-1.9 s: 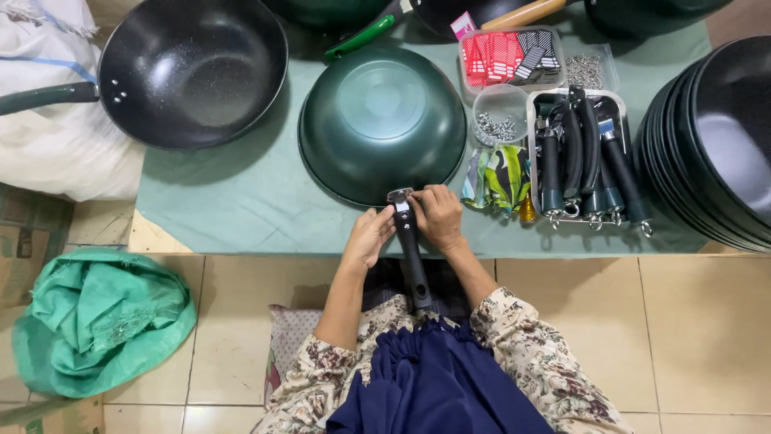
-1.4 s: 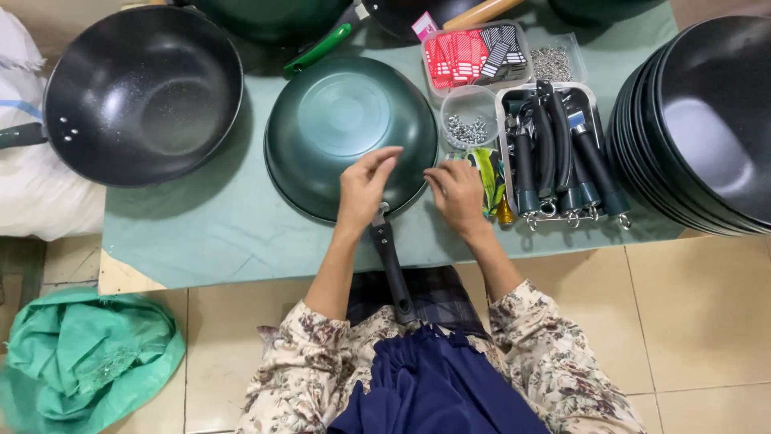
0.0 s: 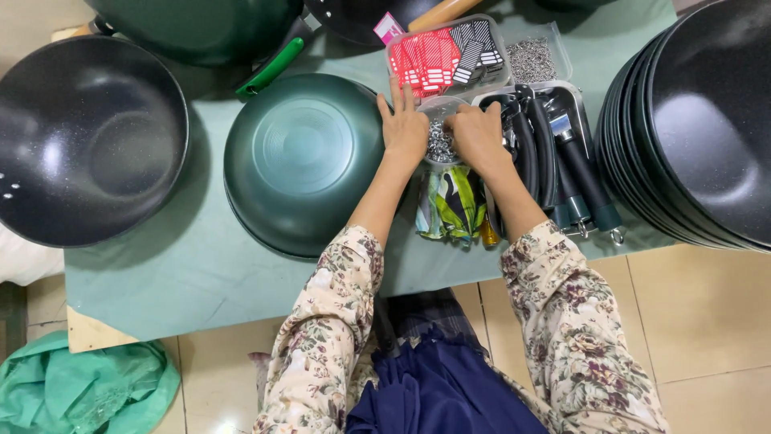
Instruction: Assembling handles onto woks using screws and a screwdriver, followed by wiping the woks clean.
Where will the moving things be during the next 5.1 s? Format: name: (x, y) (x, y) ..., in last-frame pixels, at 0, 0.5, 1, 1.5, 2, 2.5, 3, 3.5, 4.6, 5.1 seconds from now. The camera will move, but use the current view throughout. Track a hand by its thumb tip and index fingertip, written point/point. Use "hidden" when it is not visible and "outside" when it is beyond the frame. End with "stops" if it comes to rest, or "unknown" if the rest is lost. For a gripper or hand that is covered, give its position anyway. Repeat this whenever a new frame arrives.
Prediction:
green wok with black interior and dark handle: (308, 165) (308, 165) (308, 165) (308, 165) (308, 165) (308, 165) (308, 165) (310, 164) (294, 160) (296, 160)
small silver screw: hidden hidden hidden (445, 133) (387, 198) (333, 246) (362, 260) (379, 255) hidden hidden
left hand: (415, 130)/(414, 128) (428, 132)/(419, 130) (429, 122)/(424, 118) (435, 137)/(435, 125) (367, 198)/(373, 191) (326, 244)/(337, 238) (328, 270)/(330, 256) (339, 250)/(331, 247) (316, 228)/(313, 233) (314, 229)/(310, 234)
right hand: (465, 138)/(452, 140) (449, 127)/(450, 133) (448, 124)/(453, 129) (447, 133)/(450, 127) (399, 200)/(391, 194) (336, 247)/(337, 241) (362, 262)/(365, 256) (381, 257)/(382, 250) (328, 234)/(327, 222) (346, 243)/(342, 228)

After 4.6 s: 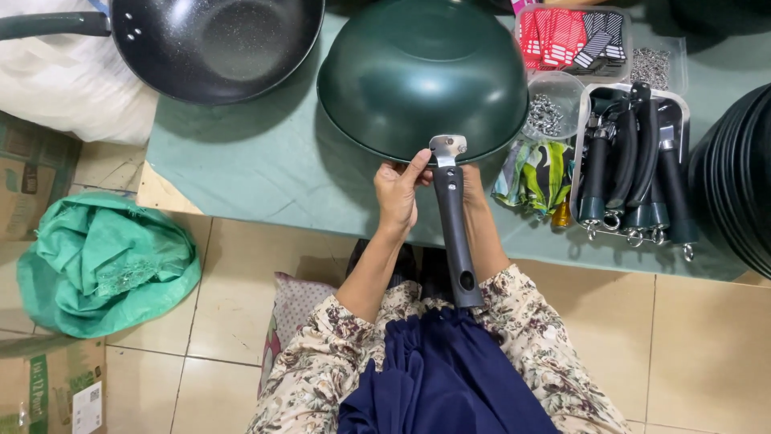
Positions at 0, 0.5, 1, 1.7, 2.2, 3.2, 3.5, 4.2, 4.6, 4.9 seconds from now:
green wok with black interior and dark handle: (423, 82) (425, 83) (427, 83) (425, 87) (418, 96) (415, 99) (415, 100) (416, 106) stops
left hand: (428, 150)/(418, 156) (430, 148)/(419, 155) (433, 152)/(422, 157) (425, 163)/(422, 172) (417, 175)/(415, 183) (416, 182)/(416, 185) (414, 180)/(415, 186) (414, 182)/(415, 180) (414, 182)/(413, 177) (412, 179)/(412, 173)
right hand: (430, 163)/(434, 151) (438, 179)/(441, 163) (441, 178)/(442, 158) (442, 180)/(438, 172) (492, 197)/(501, 184) (416, 185)/(419, 185) (410, 186)/(419, 187) (413, 190)/(422, 194) (410, 196)/(422, 193) (416, 197)/(416, 194)

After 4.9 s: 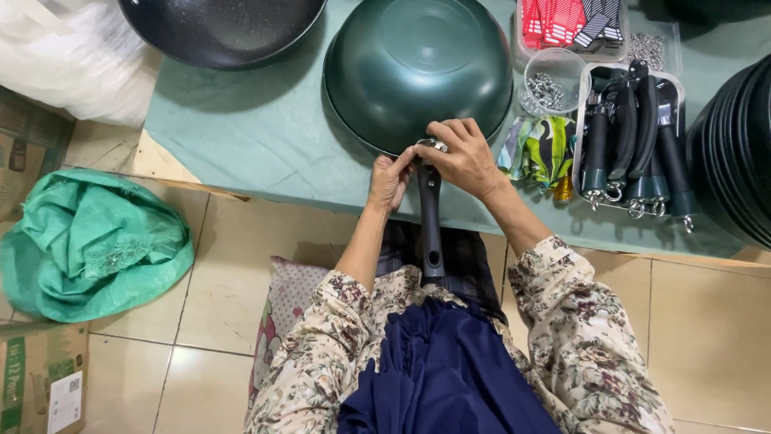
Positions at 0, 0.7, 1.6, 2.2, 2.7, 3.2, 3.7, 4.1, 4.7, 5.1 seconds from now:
green wok with black interior and dark handle: (418, 77) (424, 52) (431, 42) stops
left hand: (413, 151)/(413, 146) (428, 121)/(426, 119) (438, 109)/(437, 110) stops
right hand: (420, 150)/(419, 149) (434, 114)/(443, 116) (441, 98)/(464, 102) (447, 97)/(466, 97) (443, 96)/(463, 102) (444, 100)/(455, 95) (447, 101)/(455, 102) (444, 105)/(457, 93) (443, 99)/(463, 98) (446, 98)/(465, 97)

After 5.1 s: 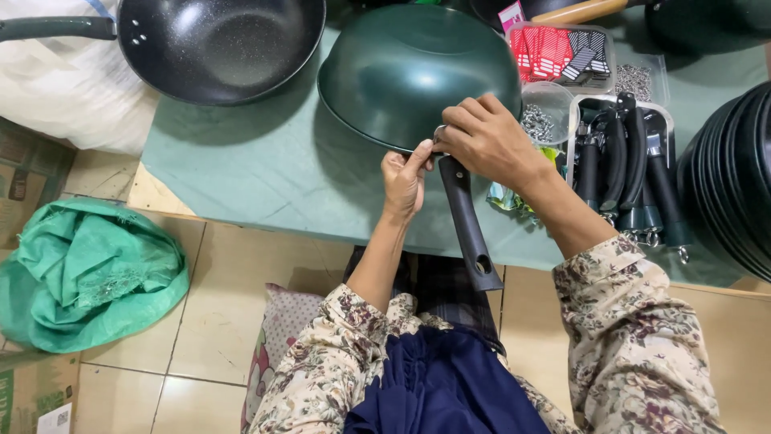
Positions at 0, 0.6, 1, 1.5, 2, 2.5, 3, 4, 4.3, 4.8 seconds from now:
green wok with black interior and dark handle: (419, 81) (419, 83) (420, 83) (419, 87) (412, 91) (410, 96) (412, 106) (407, 125) (408, 146) (425, 189)
left hand: (431, 143)/(427, 147) (427, 146)/(423, 149) (428, 143)/(424, 144) (425, 146)/(421, 148) (418, 151)/(415, 153) (417, 155)/(413, 160) (416, 167)/(409, 167) (352, 215)/(320, 183) (360, 201)/(330, 178) (332, 202)/(313, 175)
right hand: (430, 139)/(448, 137) (472, 132)/(436, 139) (474, 135)/(458, 155) (448, 136)/(433, 142) (417, 148)/(426, 152) (417, 150)/(436, 156) (420, 169)/(428, 168) (457, 190)/(452, 197) (435, 218)/(431, 219) (399, 279)/(388, 276)

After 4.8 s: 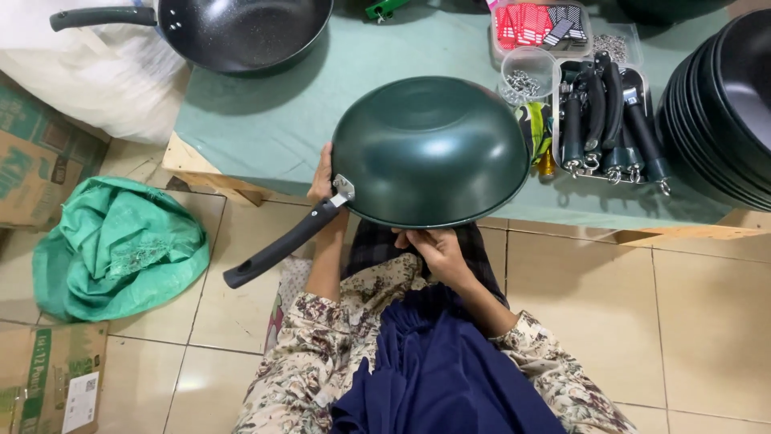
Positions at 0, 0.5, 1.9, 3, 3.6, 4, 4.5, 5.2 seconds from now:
green wok with black interior and dark handle: (430, 152) (442, 184) (443, 86) (434, 104) stops
yellow-handled screwdriver: (546, 163) (546, 163) (546, 163) (546, 163) (546, 163) (565, 187) (587, 257) (454, 126)
left hand: (345, 168)/(328, 142) (342, 167)/(351, 151) (356, 119)/(351, 130) (327, 125)/(340, 139) (533, 185)/(547, 183) (551, 184)/(551, 180) (577, 271)/(590, 261) (329, 144)/(332, 138)
right hand: (409, 230)/(399, 228) (492, 207)/(488, 209) (532, 115)/(555, 88) (527, 110)/(536, 101) (554, 199)/(560, 190) (548, 196)/(558, 187) (604, 294)/(603, 279) (507, 141)/(500, 130)

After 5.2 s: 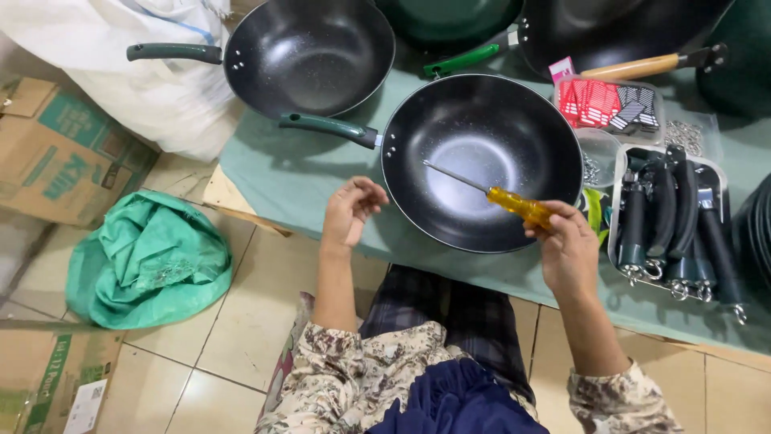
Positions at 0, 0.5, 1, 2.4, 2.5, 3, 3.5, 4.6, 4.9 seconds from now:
yellow-handled screwdriver: (500, 198) (458, 141) (460, 140) (457, 138) (456, 139) stops
left hand: (368, 190)/(372, 185) (383, 151)/(380, 141) (388, 153)/(386, 151) (387, 147)/(386, 144) (386, 147)/(384, 145) (387, 144)/(385, 147) (387, 149)/(387, 151) stops
right hand: (553, 217)/(548, 205) (507, 142)/(496, 134) (510, 144)/(500, 135) (505, 145)/(504, 126) (504, 142)/(504, 133) (508, 141)/(505, 132) (506, 140)/(505, 133) (507, 142)/(506, 135) (507, 138)/(502, 148)

